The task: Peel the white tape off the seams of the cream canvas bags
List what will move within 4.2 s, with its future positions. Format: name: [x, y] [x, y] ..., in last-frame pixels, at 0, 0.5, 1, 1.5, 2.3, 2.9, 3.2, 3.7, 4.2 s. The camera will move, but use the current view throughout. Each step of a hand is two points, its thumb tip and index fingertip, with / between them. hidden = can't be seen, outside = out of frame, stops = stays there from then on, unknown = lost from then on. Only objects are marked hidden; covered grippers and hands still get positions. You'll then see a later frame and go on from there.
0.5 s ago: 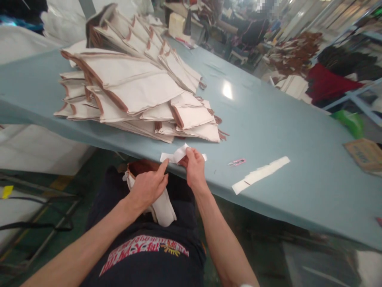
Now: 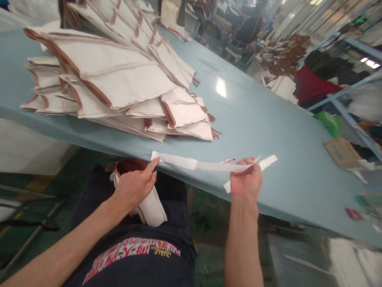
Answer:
cream canvas bag with brown lining: [148, 205] [148, 205] [148, 205] [148, 205] [148, 205] [148, 205] [114, 209] [113, 232] [97, 246]
wide white tape strip: [227, 167] [278, 177] [175, 197] [165, 193] [204, 164] [190, 181] [142, 192] [145, 198] [119, 211]
narrow white tape strip: [175, 161] [165, 163] [160, 163] [159, 162] [167, 148] [163, 150] stops
left hand: [151, 173]/[154, 160] [152, 169]/[157, 156] [149, 168]/[153, 152] [146, 169]/[153, 153] [150, 168]/[152, 150] [140, 168]/[144, 155] [165, 209]/[165, 205] [146, 206]/[155, 208] [131, 219]/[128, 240]
right hand: [248, 153]/[249, 163] [286, 151]/[278, 164] [168, 168]/[173, 177] [157, 174]/[161, 178] [208, 150]/[213, 151] [189, 151]/[199, 160] [149, 144]/[162, 164] [162, 177]/[163, 181] [137, 212]/[132, 213]

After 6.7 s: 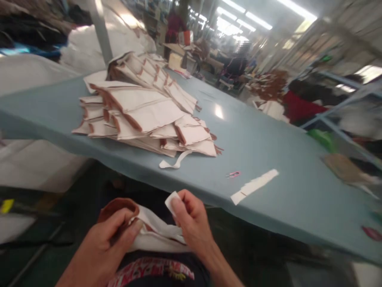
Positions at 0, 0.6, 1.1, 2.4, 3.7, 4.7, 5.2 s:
cream canvas bag with brown lining: hidden [122, 243] [120, 239] [123, 235] [112, 246] [113, 244] [112, 249]
wide white tape strip: [173, 203] [137, 224] [134, 224] [138, 222] [121, 239] [132, 278] outside
right hand: [165, 199]/[168, 216] [129, 221]/[135, 230] [126, 225]/[132, 235] [125, 226]/[135, 226] [104, 239]/[128, 229] [104, 254]/[92, 257] [106, 250]/[114, 259]

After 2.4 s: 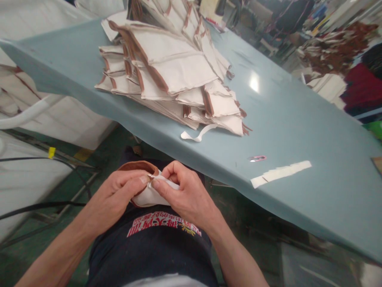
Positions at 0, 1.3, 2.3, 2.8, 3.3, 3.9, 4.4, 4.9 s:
cream canvas bag with brown lining: [148, 190] [139, 197] [140, 195] [139, 200] [151, 219] [147, 220] [147, 215] [142, 222]
wide white tape strip: [162, 182] [148, 193] [164, 229] [162, 236] [161, 227] [156, 227] [160, 229] [155, 237]
left hand: [151, 179]/[146, 199] [146, 187]/[146, 199] [132, 201]/[131, 220] [138, 201]/[133, 220] [145, 201]/[130, 226] [142, 198]/[135, 220] [147, 201]/[146, 217] unknown
right hand: [151, 182]/[160, 185] [134, 190]/[153, 186] [136, 204]/[125, 203] [139, 201]/[144, 208] [147, 188]/[152, 199] [145, 189]/[152, 197] [157, 205]/[161, 200] [165, 213]/[162, 216]

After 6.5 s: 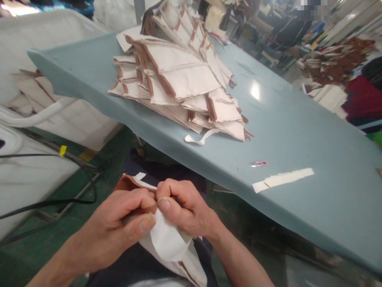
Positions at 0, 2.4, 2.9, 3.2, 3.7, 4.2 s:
cream canvas bag with brown lining: [164, 231] [176, 255] [189, 230] [173, 214] [178, 206] [188, 252]
right hand: [144, 215]/[166, 211] [262, 276]/[226, 283] [214, 213]/[205, 229] [204, 196]/[197, 211] [207, 261]/[197, 230] [211, 256]/[214, 255]

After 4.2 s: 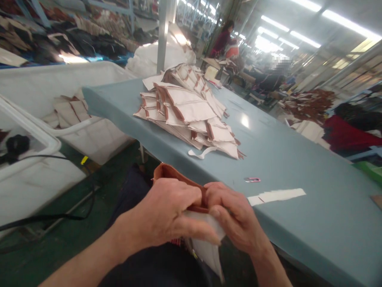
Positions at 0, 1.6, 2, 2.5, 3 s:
cream canvas bag with brown lining: [194, 214] [225, 216] [218, 206] [223, 211] [223, 212]
left hand: [226, 234]/[188, 217] [176, 203]/[166, 220] [177, 198]/[170, 216] [178, 194]/[168, 219] [172, 202]/[170, 215]
right hand: [209, 206]/[212, 221] [265, 163]/[259, 192] [255, 157]/[250, 185] [262, 164]/[252, 186] [265, 169]/[247, 191]

